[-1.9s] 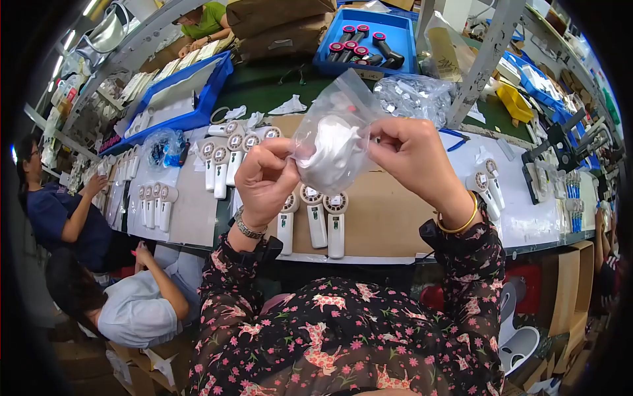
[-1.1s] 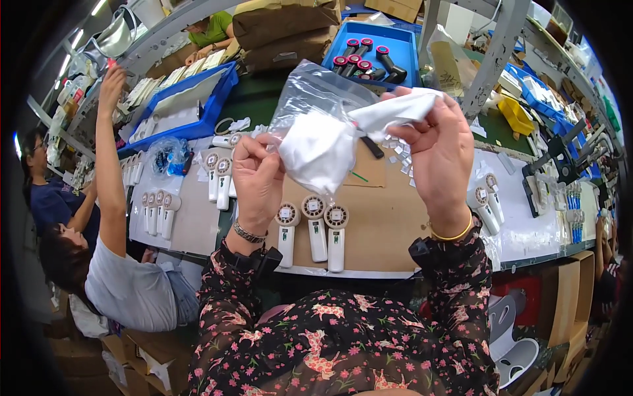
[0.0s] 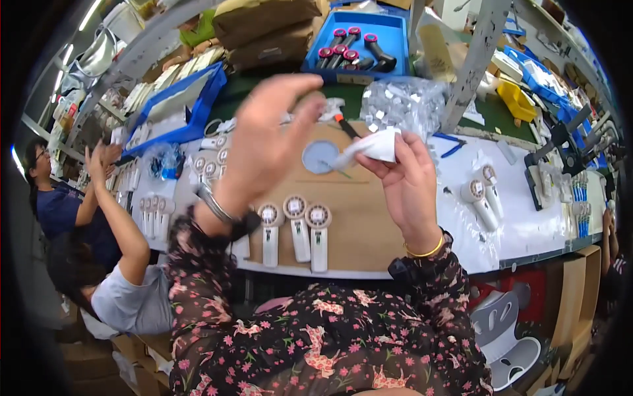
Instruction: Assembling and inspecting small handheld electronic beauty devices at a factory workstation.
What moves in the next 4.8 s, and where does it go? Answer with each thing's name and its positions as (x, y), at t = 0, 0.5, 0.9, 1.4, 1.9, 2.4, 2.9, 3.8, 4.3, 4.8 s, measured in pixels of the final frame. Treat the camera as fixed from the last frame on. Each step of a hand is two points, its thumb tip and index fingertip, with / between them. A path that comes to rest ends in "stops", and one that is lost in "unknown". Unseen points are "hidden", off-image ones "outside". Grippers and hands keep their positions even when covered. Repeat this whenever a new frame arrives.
white wiping cloth: (374, 147) (331, 216) (294, 242) (328, 242) (350, 205) (396, 197) (409, 194) (389, 152) stops
clear glass tea bottle: (95, 24) (95, 24) (95, 24) (95, 24) (95, 24) (144, 0) (129, 29) (246, 216) (299, 229) (301, 222)
pink bottle lid: hidden hidden hidden hidden hidden hidden hidden (275, 169) (304, 192) (286, 217)
left hand: (321, 102)/(312, 85) (320, 219)/(320, 206) (288, 241)/(295, 223) (322, 252)/(328, 218) (131, 52)/(136, 44) outside/(137, 12) (133, 28)/(121, 35) (274, 227)/(245, 195) (308, 234)/(290, 195) (309, 245)/(302, 209)
right hand: (399, 139)/(391, 131) (343, 215)/(330, 200) (315, 247)/(289, 248) (328, 237)/(317, 231) (353, 193)/(340, 191) (402, 179)/(392, 188) (413, 171)/(405, 176) (331, 154)/(332, 126) (305, 210)/(335, 187) (304, 272)/(284, 220)

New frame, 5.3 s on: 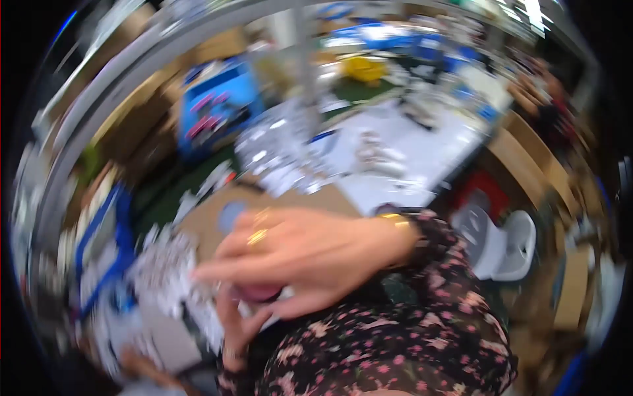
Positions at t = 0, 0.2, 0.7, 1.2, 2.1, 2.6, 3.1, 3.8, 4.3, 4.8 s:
clear glass tea bottle: (235, 282) (235, 279) (197, 343) (171, 370) (166, 383) (195, 358) (234, 305) (240, 310) (243, 312) hidden
pink bottle lid: (257, 289) (258, 229) (293, 217) hidden hidden (287, 223) (231, 299) (241, 293) (244, 298) (249, 300)
left hand: (273, 305)/(232, 271) (256, 303)/(213, 276) (210, 320)/(135, 313) (197, 323)/(106, 332) (189, 306)/(74, 349) (214, 319)/(132, 334) (253, 316)/(217, 290) (250, 307)/(226, 287) (257, 314)/(227, 286) (258, 314)/(227, 278)
right hand: (271, 309)/(201, 275) (273, 277)/(235, 179) (305, 244)/(295, 204) (310, 248)/(295, 205) (314, 251)/(297, 198) (308, 282)/(281, 188) (266, 312)/(196, 291) (256, 318)/(207, 283) (261, 318)/(224, 290) (265, 319)/(238, 287)

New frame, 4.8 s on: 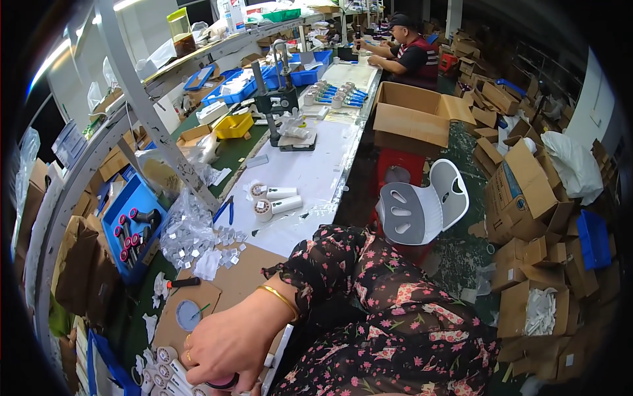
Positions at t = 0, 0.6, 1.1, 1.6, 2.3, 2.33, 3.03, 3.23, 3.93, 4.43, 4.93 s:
clear glass tea bottle: hidden hidden hidden hidden (204, 385) (206, 385) (224, 379) (216, 386) outside hidden hidden
pink bottle lid: (223, 379) (208, 382) (207, 384) (185, 375) (162, 367) (165, 367) (168, 369) (160, 348) (198, 332) hidden hidden
left hand: (256, 386)/(211, 370) (249, 387)/(218, 375) (247, 391)/(218, 383) (232, 387)/(197, 382) (230, 390)/(181, 382) (232, 390)/(183, 381) outside/(205, 380) outside/(183, 387) unknown
right hand: (244, 388)/(208, 373) (234, 389)/(203, 367) (229, 389)/(198, 374) outside/(179, 361) (177, 377)/(132, 354) (180, 377)/(136, 356) (214, 376)/(146, 373) (202, 375)/(128, 320) (250, 367)/(171, 312) (246, 358)/(169, 307) (243, 354)/(169, 311)

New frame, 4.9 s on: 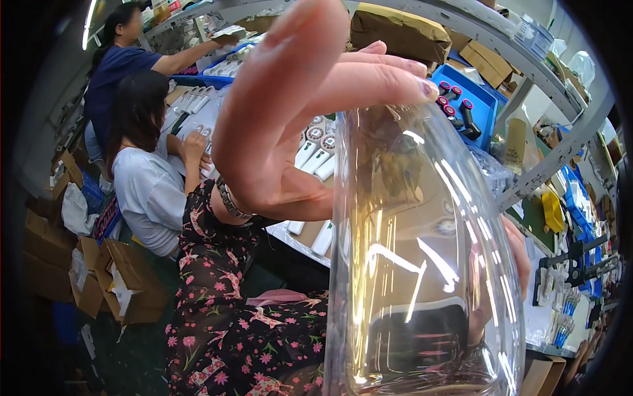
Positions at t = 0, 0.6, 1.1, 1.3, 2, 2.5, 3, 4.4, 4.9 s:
clear glass tea bottle: (420, 257) (377, 224) (347, 214) (348, 211) (321, 219) (321, 221) hidden (292, 58) outside
pink bottle lid: hidden (469, 219) (397, 205) (392, 202) (385, 213) (373, 211) (375, 210) (298, 1) hidden
left hand: (433, 213)/outside (345, 240)/(358, 176) (336, 239)/(354, 190) (333, 241)/(353, 192) (313, 236)/(332, 194) (318, 237)/(335, 195) (322, 235)/(343, 196) (308, 94)/(301, 48) outside
right hand: (433, 293)/(496, 227) (433, 266)/(479, 153) (403, 238)/(386, 167) (388, 237)/(377, 164) (373, 241)/(370, 200) (369, 237)/(383, 205) (359, 239)/(384, 195) (438, 206)/(437, 202) (454, 238)/(453, 231)

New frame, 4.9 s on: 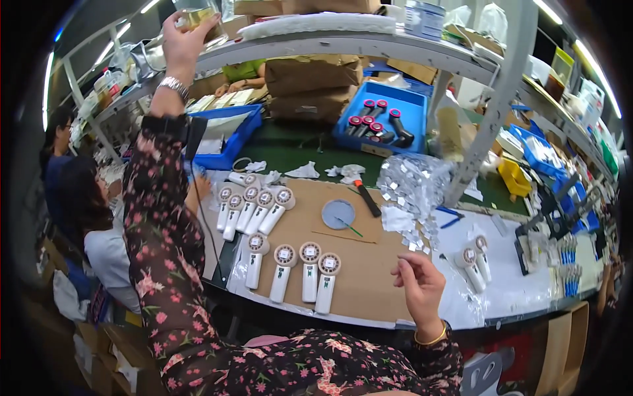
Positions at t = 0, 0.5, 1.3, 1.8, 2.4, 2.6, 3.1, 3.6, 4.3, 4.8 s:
white wiping cloth: (398, 220) (398, 220) (398, 220) (398, 220) (395, 212) (413, 206) (404, 204) (403, 202) (400, 223) (393, 210)
left hand: (215, 19)/(187, 16) (224, 24)/(195, 21) (204, 59)/(205, 55) (346, 217)/(341, 213) (398, 208)/(392, 201) (414, 205)/(408, 204) (408, 201)/(400, 199) (408, 199)/(401, 194) (413, 214)/(414, 209) (404, 194)/(398, 194)
right hand: (402, 264)/(399, 257) (403, 258)/(400, 254) (402, 223)/(390, 232) (438, 221)/(427, 227) (440, 219)/(431, 218) (436, 215)/(424, 209) (425, 212)/(397, 198) (441, 214)/(410, 196) (410, 216)/(405, 209) (408, 218)/(400, 212)

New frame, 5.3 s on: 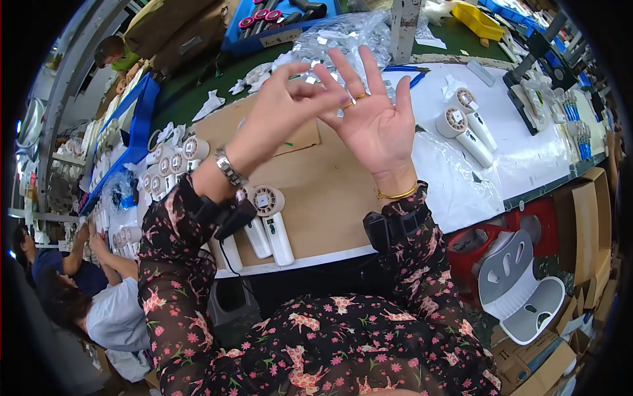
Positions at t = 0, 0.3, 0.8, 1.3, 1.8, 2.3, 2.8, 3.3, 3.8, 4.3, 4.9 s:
thin green applicator stick: (280, 139) (280, 139) (280, 139) (280, 139) (280, 139) (280, 139) (277, 130) (277, 129) (289, 117) (286, 124) (277, 128)
left hand: (332, 91)/(306, 66) (338, 114)/(312, 84) (339, 105)/(311, 72) (321, 135)/(288, 95) (183, 228)/(189, 227) (293, 266)/(285, 245) (301, 266)/(296, 243) (295, 264)/(287, 237) (291, 263)/(279, 238) (291, 261)/(277, 235) (291, 258)/(277, 233)
right hand: (406, 78)/(361, 47) (404, 73)/(345, 45) (395, 73)/(323, 55) (385, 80)/(297, 72) (302, 176)/(301, 187) (292, 150)/(290, 135) (294, 131)/(295, 124) (292, 123)/(296, 118) (301, 115)/(309, 112) (298, 120)/(304, 119) (290, 124)/(295, 126)

